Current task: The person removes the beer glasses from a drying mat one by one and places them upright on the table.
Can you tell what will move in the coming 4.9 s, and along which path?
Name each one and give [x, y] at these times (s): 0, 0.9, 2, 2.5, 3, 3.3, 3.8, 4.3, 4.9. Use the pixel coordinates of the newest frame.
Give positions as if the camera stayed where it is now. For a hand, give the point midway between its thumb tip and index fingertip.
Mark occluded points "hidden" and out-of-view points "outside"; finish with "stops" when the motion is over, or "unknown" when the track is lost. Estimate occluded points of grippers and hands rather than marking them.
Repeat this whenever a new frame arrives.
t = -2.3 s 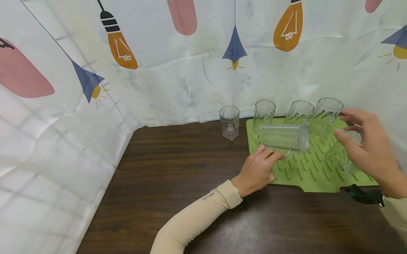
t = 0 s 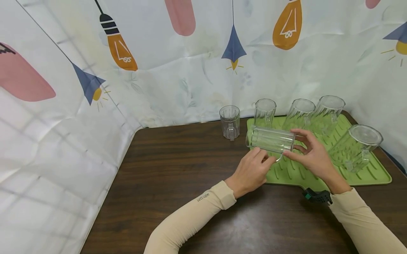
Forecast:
clear glass beer mug: [271, 140] [273, 135] [276, 128] [275, 127] [274, 129] stops
left hand: [265, 162] [266, 157] [250, 142] [247, 139] [248, 140] [247, 139] [247, 138] [249, 138] [251, 138]
right hand: [284, 142] [286, 138] [289, 132] [288, 131] [286, 132] stops

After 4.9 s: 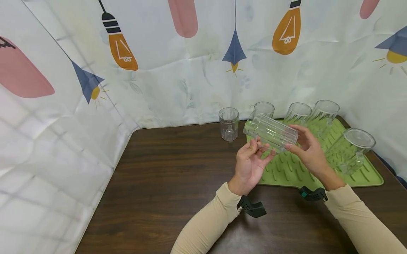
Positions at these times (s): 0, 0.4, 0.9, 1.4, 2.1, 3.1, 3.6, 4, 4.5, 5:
clear glass beer mug: [272, 131] [270, 131] [265, 131] [257, 126] [239, 122] [215, 125] [207, 127] [204, 128] stops
left hand: [252, 139] [253, 140] [252, 140] [245, 137] [232, 135] [208, 137] [202, 138] [198, 139] [198, 138] [198, 135]
right hand: [284, 136] [294, 128] [312, 120] [331, 122] [359, 126] [377, 145] [368, 150] [362, 156] [356, 165] [353, 172]

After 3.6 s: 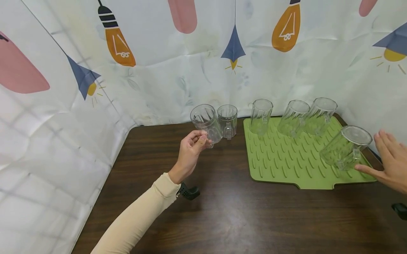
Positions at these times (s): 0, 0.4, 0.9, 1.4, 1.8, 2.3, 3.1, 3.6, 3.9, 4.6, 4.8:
left hand: [201, 136] [197, 137] [197, 135] [197, 132] [198, 130] [202, 129] [204, 129] [202, 129] [194, 126] [196, 113] [209, 114]
right hand: [365, 148] [359, 153] [353, 162] [350, 169] stops

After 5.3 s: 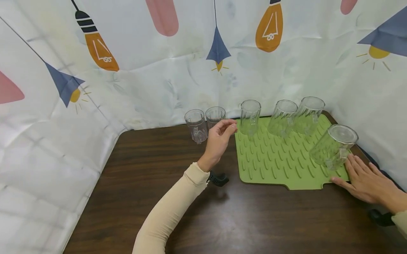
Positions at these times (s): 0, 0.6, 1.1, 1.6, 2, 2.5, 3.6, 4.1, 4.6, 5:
clear glass beer mug: [333, 146] [333, 146] [333, 146] [333, 146] [333, 146] [333, 146] [332, 146] [328, 144] [323, 143] [316, 144]
left hand: [231, 124] [276, 141] [302, 154] [313, 163] [325, 165] [336, 163] [338, 162] [335, 160] [328, 159] [321, 160]

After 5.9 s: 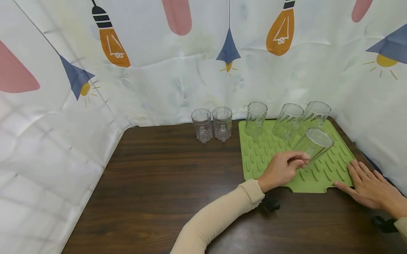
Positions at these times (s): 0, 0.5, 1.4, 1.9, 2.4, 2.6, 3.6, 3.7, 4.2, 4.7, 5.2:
clear glass beer mug: [310, 147] [305, 147] [294, 142] [280, 140] [273, 141] [272, 143] [269, 145] stops
left hand: [304, 162] [295, 161] [282, 164] [272, 164] [269, 161] [268, 163] [267, 165] stops
right hand: [342, 174] [342, 174] [342, 174] [342, 173] [337, 155] [330, 149] [295, 139] [292, 140] [284, 143] [280, 145] [281, 144]

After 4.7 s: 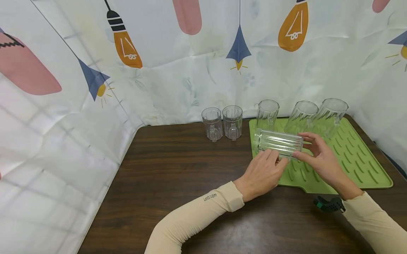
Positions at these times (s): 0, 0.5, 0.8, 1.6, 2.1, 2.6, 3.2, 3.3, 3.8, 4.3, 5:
clear glass beer mug: [279, 144] [280, 142] [283, 139] [287, 131] [285, 130] [283, 130] [280, 131] [279, 131] [279, 132] [279, 132] [285, 131]
left hand: [277, 164] [276, 163] [276, 160] [260, 143] [261, 146] [258, 144] [256, 142] [255, 142] [256, 141] [258, 140] [269, 143]
right hand: [292, 144] [293, 143] [296, 141] [303, 135] [301, 133] [297, 133] [295, 133] [295, 134] [294, 134] [294, 134] [299, 132]

